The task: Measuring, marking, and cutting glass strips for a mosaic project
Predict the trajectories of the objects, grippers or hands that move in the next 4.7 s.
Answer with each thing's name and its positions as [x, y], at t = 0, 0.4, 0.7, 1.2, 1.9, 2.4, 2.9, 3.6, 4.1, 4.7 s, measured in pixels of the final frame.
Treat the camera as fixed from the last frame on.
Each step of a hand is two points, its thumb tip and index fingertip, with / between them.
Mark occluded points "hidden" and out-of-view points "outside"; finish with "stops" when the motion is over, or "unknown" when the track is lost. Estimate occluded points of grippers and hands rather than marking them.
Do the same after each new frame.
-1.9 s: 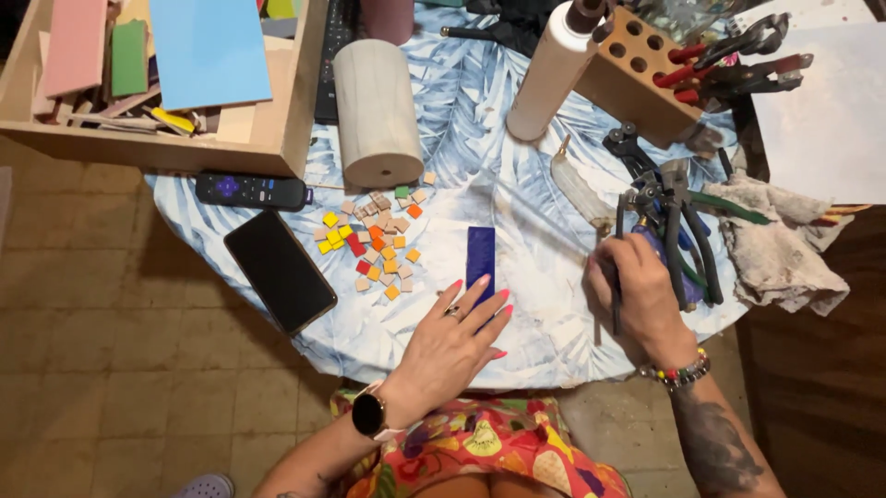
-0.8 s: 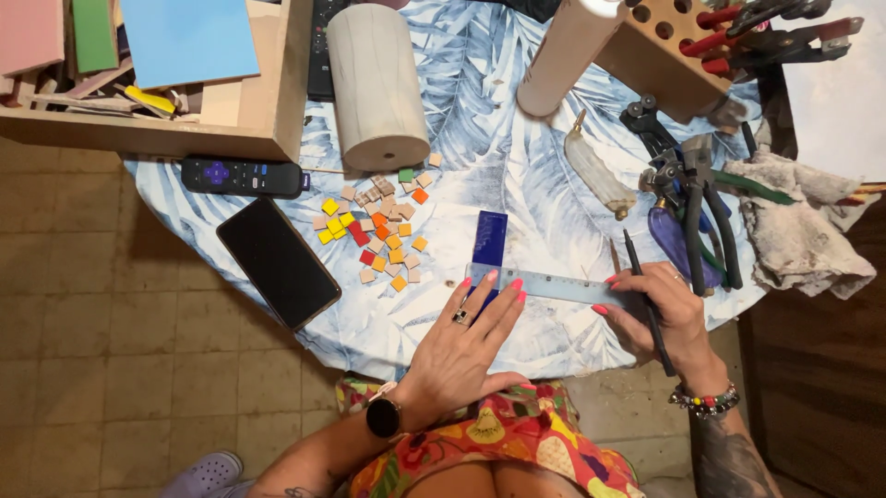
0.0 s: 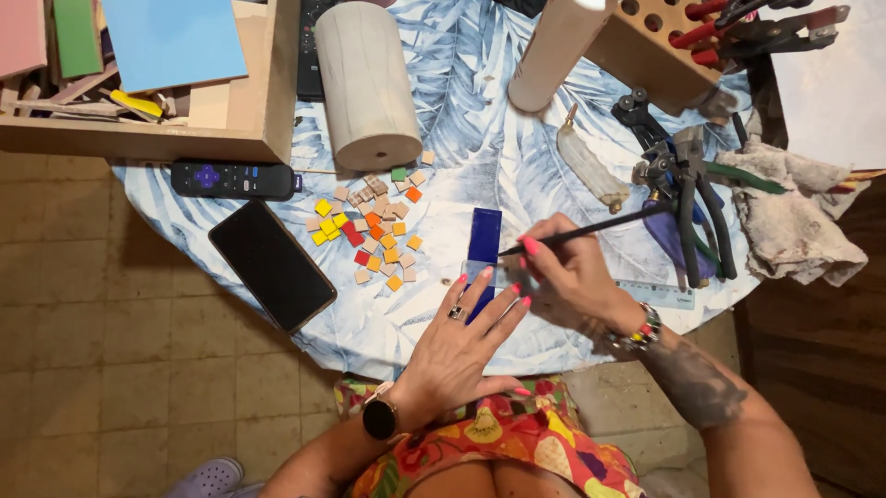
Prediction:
dark blue glass strip: [482, 260] [481, 260] [481, 259] [482, 260] [483, 262] [499, 278] [506, 287] stops
clear blue ruler: [577, 285] [592, 287] [595, 287] [594, 287] [563, 286] [601, 272] [539, 308] [528, 298] [527, 295] [521, 294]
black marker pen: [587, 230] [565, 242] [559, 247] [559, 249] [610, 301] [648, 317] [603, 326] [610, 336] [610, 330] [609, 329]
left hand: [524, 391]/[528, 303] [526, 396]/[526, 307] [524, 397]/[524, 307] [523, 396]/[524, 306] [533, 373]/[521, 298] [465, 324]/[479, 266] [508, 357]/[532, 346] [520, 383]/[511, 304] [525, 379]/[510, 301] [522, 387]/[502, 320]
right hand: [527, 244]/[524, 243] [510, 250]/[508, 253] [507, 252]/[504, 255] [505, 254]/[501, 255] [583, 305]/[586, 269] [635, 303]/[655, 295] [566, 326]/[587, 309] [574, 327]/[607, 327] [573, 320]/[607, 325] [571, 319]/[606, 322]

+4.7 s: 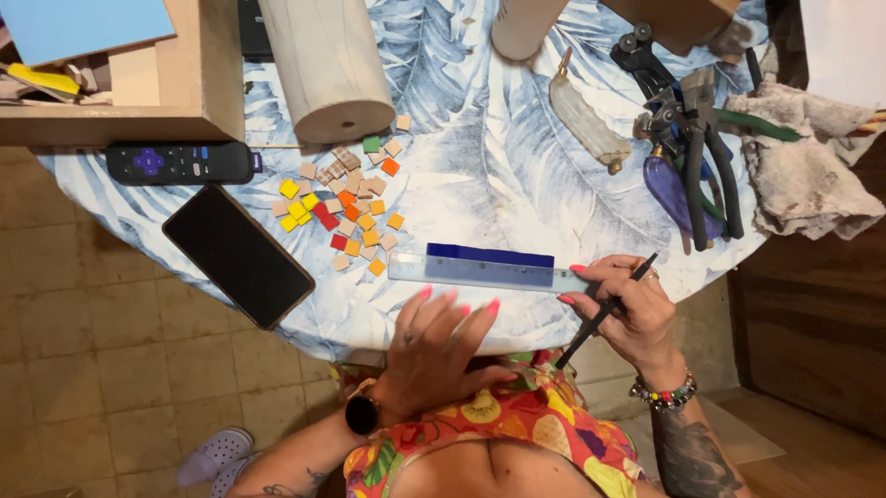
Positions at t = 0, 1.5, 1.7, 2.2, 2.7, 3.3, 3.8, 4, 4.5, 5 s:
clear blue ruler: [512, 275] [519, 275] [523, 274] [525, 274] [521, 275] [521, 276] [518, 276] [516, 277] [497, 277] [440, 277]
black marker pen: [606, 310] [608, 310] [610, 310] [613, 309] [612, 310] [611, 310] [610, 311] [610, 308] [572, 261] [504, 244]
left hand: [515, 379]/[492, 308] [478, 338]/[431, 309] [479, 335]/[433, 308] [477, 332]/[438, 304] [498, 370]/[487, 290] [509, 366]/[496, 274] [510, 363]/[492, 274] [512, 365]/[487, 275] [497, 369]/[477, 281] [492, 371]/[461, 296]
right hand: [566, 300]/[603, 302] [564, 293]/[595, 302] [568, 291]/[597, 303] [571, 290]/[601, 299] [574, 297]/[594, 280] [573, 298]/[592, 274] [570, 300]/[596, 287] [564, 307]/[589, 276] [500, 263]/[488, 255] [447, 257]/[435, 253]

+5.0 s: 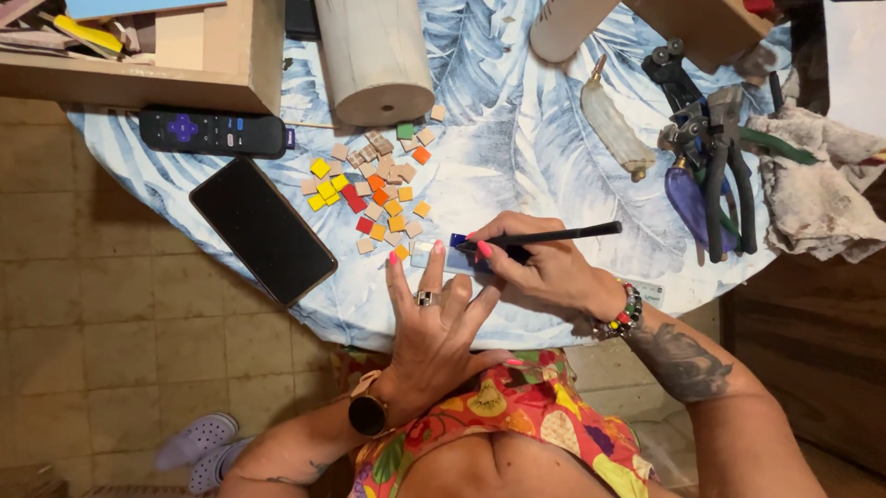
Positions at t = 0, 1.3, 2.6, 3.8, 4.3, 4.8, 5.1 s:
clear blue ruler: [473, 266] [475, 265] [550, 272] [545, 273] [493, 267] [448, 262] [507, 274]
black marker pen: [543, 237] [544, 246] [678, 270] [667, 275] [580, 262] [517, 242] [569, 283]
left hand: [521, 360]/[492, 286] [524, 361]/[493, 288] [533, 352]/[519, 268] [537, 356]/[517, 270] [516, 359]/[506, 273] [507, 363]/[489, 280] [509, 366]/[501, 276]
right hand: [486, 245]/[471, 241] [492, 253]/[481, 248] [614, 271]/[601, 265] [603, 274]/[591, 265] [526, 266]/[517, 255] [467, 254]/[458, 248] [528, 250]/[506, 231]

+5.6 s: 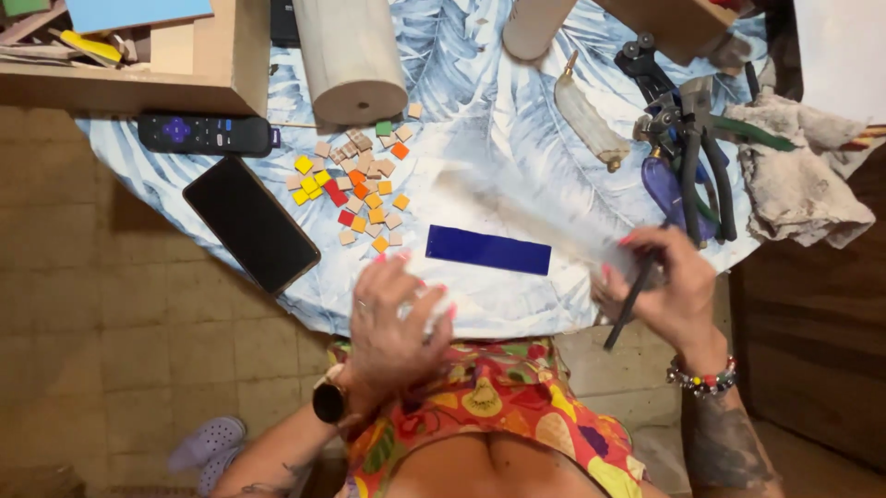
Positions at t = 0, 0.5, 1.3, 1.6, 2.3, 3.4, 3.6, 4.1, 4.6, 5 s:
clear blue ruler: [556, 224] [581, 179] [565, 162] stops
black marker pen: [630, 297] [657, 275] [601, 195] stops
clear pistol-grip glass cutter: [587, 120] [587, 120] [587, 120] [587, 120] [587, 120] [620, 236] [613, 256] [595, 253] stops
left hand: [454, 309]/[446, 284] [468, 273]/[442, 235] [469, 280]/[439, 255] [450, 267]/[433, 244] [450, 257]/[445, 235] [453, 256]/[438, 227] [462, 289]/[449, 215] [468, 303]/[424, 231] [460, 294]/[423, 230] [454, 297]/[422, 230]
right hand: [608, 271]/[631, 245] [662, 224]/[668, 207] [543, 215]/[540, 175] [557, 213]/[553, 187] [611, 229]/[610, 212] [619, 236]/[613, 223] [615, 264]/[613, 249] [595, 261]/[591, 242] stops

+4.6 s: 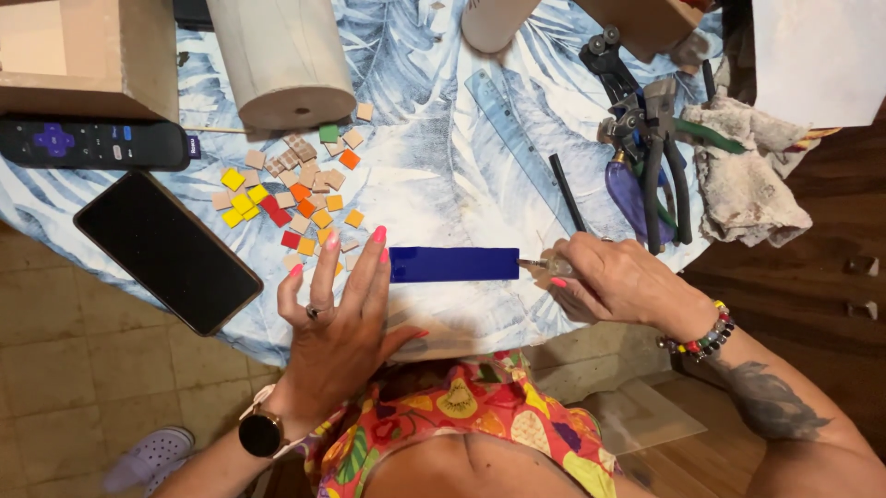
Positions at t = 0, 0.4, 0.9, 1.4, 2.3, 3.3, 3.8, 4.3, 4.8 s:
dark blue glass strip: [453, 264] [453, 263] [451, 267] [444, 269] [441, 274] [438, 277] stops
clear pistol-grip glass cutter: [559, 266] [558, 267] [556, 267] [550, 268] [541, 270] [530, 271] [519, 272] [513, 272] [501, 273]
left hand: [426, 322]/[383, 256] [420, 323]/[382, 256] [428, 341]/[375, 252] [420, 346]/[375, 245] [423, 352]/[369, 252] [416, 353]/[362, 256] [414, 354]/[360, 257] [414, 354]/[363, 257] [420, 378]/[369, 264]
right hand: [564, 277]/[560, 257] [560, 281]/[562, 259] [556, 284]/[577, 272] [553, 284]/[573, 274] [548, 286]/[566, 278] [539, 287]/[548, 274] [527, 287]/[536, 274] [522, 286]/[528, 274] [504, 287]/[522, 277]

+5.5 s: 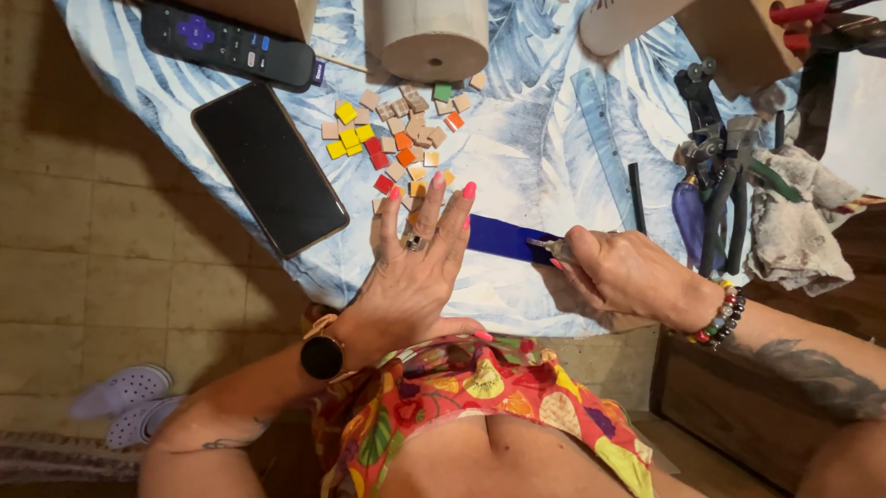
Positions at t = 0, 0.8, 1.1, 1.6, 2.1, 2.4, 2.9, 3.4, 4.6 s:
dark blue glass strip: [514, 241] [501, 239] [495, 238] [488, 237] [485, 237] [483, 236] [538, 245] [529, 246] [565, 253]
clear pistol-grip glass cutter: [562, 249] [544, 246] [534, 243] [520, 240] [510, 236] [505, 236] [721, 233] [588, 249] hidden
left hand: [484, 330]/[465, 207] [482, 330]/[460, 207] [481, 329]/[458, 205] [481, 330]/[455, 209] [482, 329]/[457, 211] [485, 331]/[461, 215] [489, 273]/[474, 204] [501, 254]/[480, 221] [533, 271]/[550, 222]
right hand: [566, 266]/[584, 256] [546, 261]/[567, 251] [537, 259]/[558, 250] [525, 256]/[544, 245] [513, 252]/[534, 243] [507, 250]/[530, 240] [721, 219]/[736, 205] [587, 257]/[617, 249] [661, 127]/[711, 107]

